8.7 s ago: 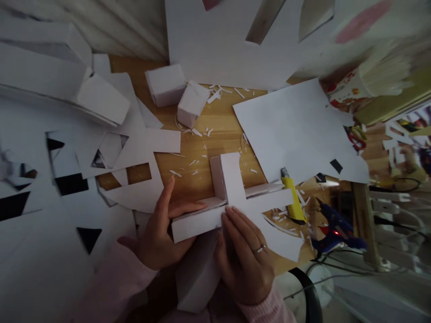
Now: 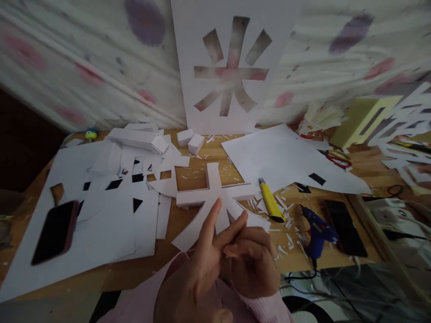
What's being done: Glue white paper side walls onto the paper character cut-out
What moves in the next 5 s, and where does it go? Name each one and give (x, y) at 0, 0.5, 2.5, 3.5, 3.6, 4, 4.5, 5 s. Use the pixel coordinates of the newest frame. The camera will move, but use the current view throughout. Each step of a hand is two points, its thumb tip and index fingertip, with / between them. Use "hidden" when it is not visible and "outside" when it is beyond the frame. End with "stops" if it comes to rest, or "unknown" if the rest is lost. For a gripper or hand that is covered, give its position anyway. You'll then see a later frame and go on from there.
left hand: (204, 287)/(214, 204) (225, 250)/(220, 209) (191, 195)/(209, 162) (202, 194)/(212, 159) (203, 195)/(212, 158) (203, 198)/(206, 159) (198, 193)/(206, 159) (191, 183)/(200, 160)
right hand: (233, 244)/(226, 249) (233, 238)/(230, 241) (245, 193)/(243, 188) (207, 211)/(200, 204) (206, 211)/(200, 203) (206, 205)/(199, 204) (201, 204)/(196, 197) (203, 210)/(196, 198)

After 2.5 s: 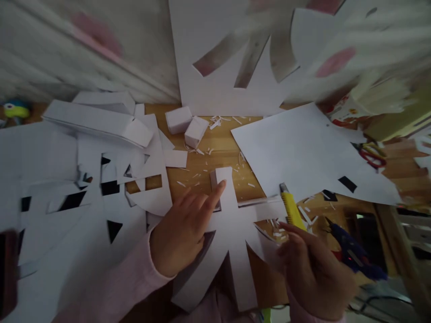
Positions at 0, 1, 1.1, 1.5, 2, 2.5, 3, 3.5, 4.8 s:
white paper character cut-out with side walls: (230, 218) (235, 215) (234, 215) (233, 215) (232, 217) (230, 218) (220, 217) (215, 217) (240, 223)
left hand: (195, 228)/(225, 185) (211, 223)/(231, 178) (212, 224)/(230, 175) (211, 226)/(217, 171) (204, 219)/(218, 174) (195, 217)/(205, 168) (195, 205)/(207, 177) (193, 212)/(208, 182) (212, 230)/(209, 209)
right hand: (282, 235)/(278, 225) (221, 257)/(209, 241) (220, 256)/(209, 239) (221, 255)/(208, 243) (212, 251)/(202, 228) (214, 252)/(202, 228) (197, 254)/(188, 228) (187, 258)/(189, 228) (228, 265)/(228, 235)

